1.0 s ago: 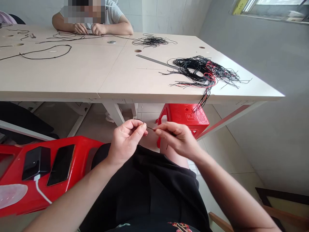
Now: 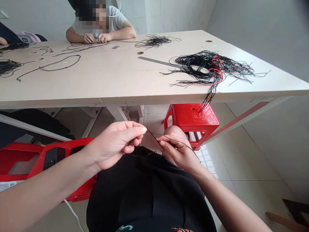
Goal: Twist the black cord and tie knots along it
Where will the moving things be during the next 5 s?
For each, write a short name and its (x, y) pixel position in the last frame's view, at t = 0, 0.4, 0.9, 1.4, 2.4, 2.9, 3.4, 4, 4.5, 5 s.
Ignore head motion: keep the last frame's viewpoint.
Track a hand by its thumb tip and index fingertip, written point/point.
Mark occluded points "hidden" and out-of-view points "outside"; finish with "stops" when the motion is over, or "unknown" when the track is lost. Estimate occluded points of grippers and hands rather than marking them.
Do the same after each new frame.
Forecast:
thin black cord: (154, 137) (154, 135) (153, 134) (152, 136) (156, 141) (157, 135) (155, 129) (156, 138) (155, 140) (156, 141)
left hand: (147, 130)/(142, 136) (150, 133)/(146, 140) (147, 129)/(143, 135) (155, 131)/(151, 137) (155, 139)/(152, 144) (154, 132)/(149, 139) (149, 125)/(146, 130) (156, 134)/(153, 138) (157, 139)/(155, 141) (157, 140)/(156, 145)
right hand: (159, 144)/(155, 143) (146, 155)/(153, 128) (157, 141)/(153, 141) (151, 144)/(150, 146) (155, 137)/(155, 140) (161, 144)/(160, 146) (172, 146)/(167, 151) (153, 133)/(156, 136) (152, 135)/(155, 139) (157, 140)/(154, 138)

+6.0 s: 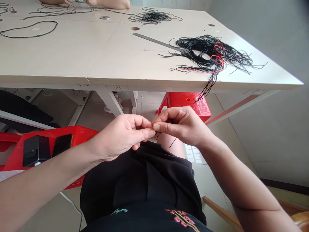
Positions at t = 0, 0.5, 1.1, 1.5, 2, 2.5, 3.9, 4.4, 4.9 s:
thin black cord: (157, 134) (153, 129) (146, 118) (160, 127) (152, 113) (154, 109) (155, 109) (155, 110) (154, 114)
left hand: (157, 134)/(155, 137) (152, 134)/(147, 138) (144, 117)/(140, 121) (158, 133)/(155, 135) (149, 115)/(148, 117) (152, 111)/(150, 114) (158, 113)/(154, 115) (160, 110)/(155, 114) (156, 108)/(151, 113)
right hand: (150, 129)/(155, 131) (162, 108)/(162, 111) (161, 133)/(157, 134) (156, 106)/(155, 106) (154, 116)/(152, 117) (150, 112)/(151, 117) (153, 118)/(153, 121) (154, 117)/(154, 121) (156, 123)/(159, 125)

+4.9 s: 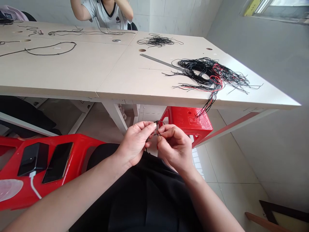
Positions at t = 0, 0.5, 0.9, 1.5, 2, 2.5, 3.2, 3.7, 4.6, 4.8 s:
thin black cord: (157, 129) (155, 128) (158, 130) (161, 131) (166, 137) (168, 139) (170, 143) (170, 148) (156, 135) (154, 137)
left hand: (160, 123)/(154, 128) (155, 121)/(152, 125) (156, 125)/(155, 128) (160, 127)/(159, 130) (171, 132)/(165, 134) (167, 134)/(167, 137) (170, 139)/(168, 145) (169, 142)/(166, 147) (158, 136)/(153, 138) (155, 138)/(150, 141)
right hand: (159, 137)/(162, 141) (156, 147)/(158, 153) (152, 149)/(154, 154) (164, 142)/(161, 148) (166, 131)/(163, 136) (166, 133)/(166, 136) (169, 138)/(168, 140) (169, 141)/(171, 142) (160, 142)/(164, 137) (162, 138)/(164, 143)

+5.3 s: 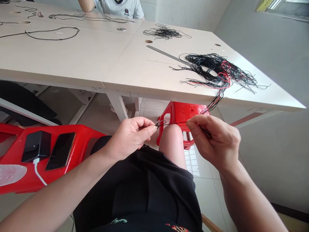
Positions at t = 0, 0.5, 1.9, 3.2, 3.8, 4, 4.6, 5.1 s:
thin black cord: (162, 124) (164, 136) (163, 133) (155, 122) (150, 120) (148, 117) (156, 119) (153, 120)
left hand: (158, 128)/(154, 131) (164, 134)/(159, 138) (166, 132)/(163, 137) (158, 119)/(155, 125) (162, 130)/(156, 136) (162, 126)/(157, 132) (159, 119)/(153, 123) (162, 124)/(157, 128)
right hand: (191, 123)/(190, 130) (169, 132)/(159, 126) (169, 112)/(174, 125) (160, 131)/(165, 122) (156, 121)/(158, 127) (153, 118)/(157, 124) (157, 123)/(158, 126) (156, 124)/(156, 125)

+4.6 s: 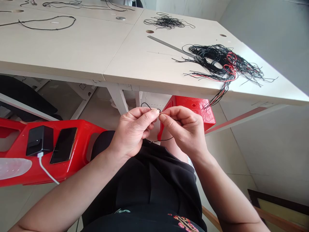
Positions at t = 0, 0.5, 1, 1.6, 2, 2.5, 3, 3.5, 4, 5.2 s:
left hand: (162, 112)/(156, 116) (165, 117)/(160, 121) (161, 111)/(156, 118) (157, 107)/(154, 114) (156, 106)/(155, 113) (158, 106)/(158, 117) (156, 108)/(158, 111) (156, 108)/(159, 112) (157, 110)/(159, 113) (158, 112)/(159, 116)
right hand: (160, 116)/(161, 120) (159, 116)/(159, 118) (158, 113)/(160, 108) (156, 113)/(156, 116) (157, 114)/(156, 114) (157, 114)/(159, 113) (156, 112)/(154, 117) (157, 111)/(156, 118) (156, 115)/(155, 122) unknown

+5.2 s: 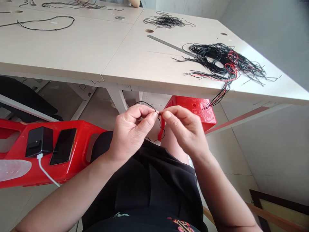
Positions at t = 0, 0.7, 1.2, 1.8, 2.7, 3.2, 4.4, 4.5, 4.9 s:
thin black cord: (158, 114) (155, 113) (157, 115) (153, 116) (155, 114) (157, 114) (158, 119) stops
left hand: (158, 113)/(159, 117) (166, 121)/(164, 127) (157, 112)/(156, 115) (152, 108)/(151, 112) (155, 111)/(154, 114) (156, 113)/(155, 117) (163, 118)/(161, 123) (165, 120)/(164, 125) (165, 119)/(162, 128)

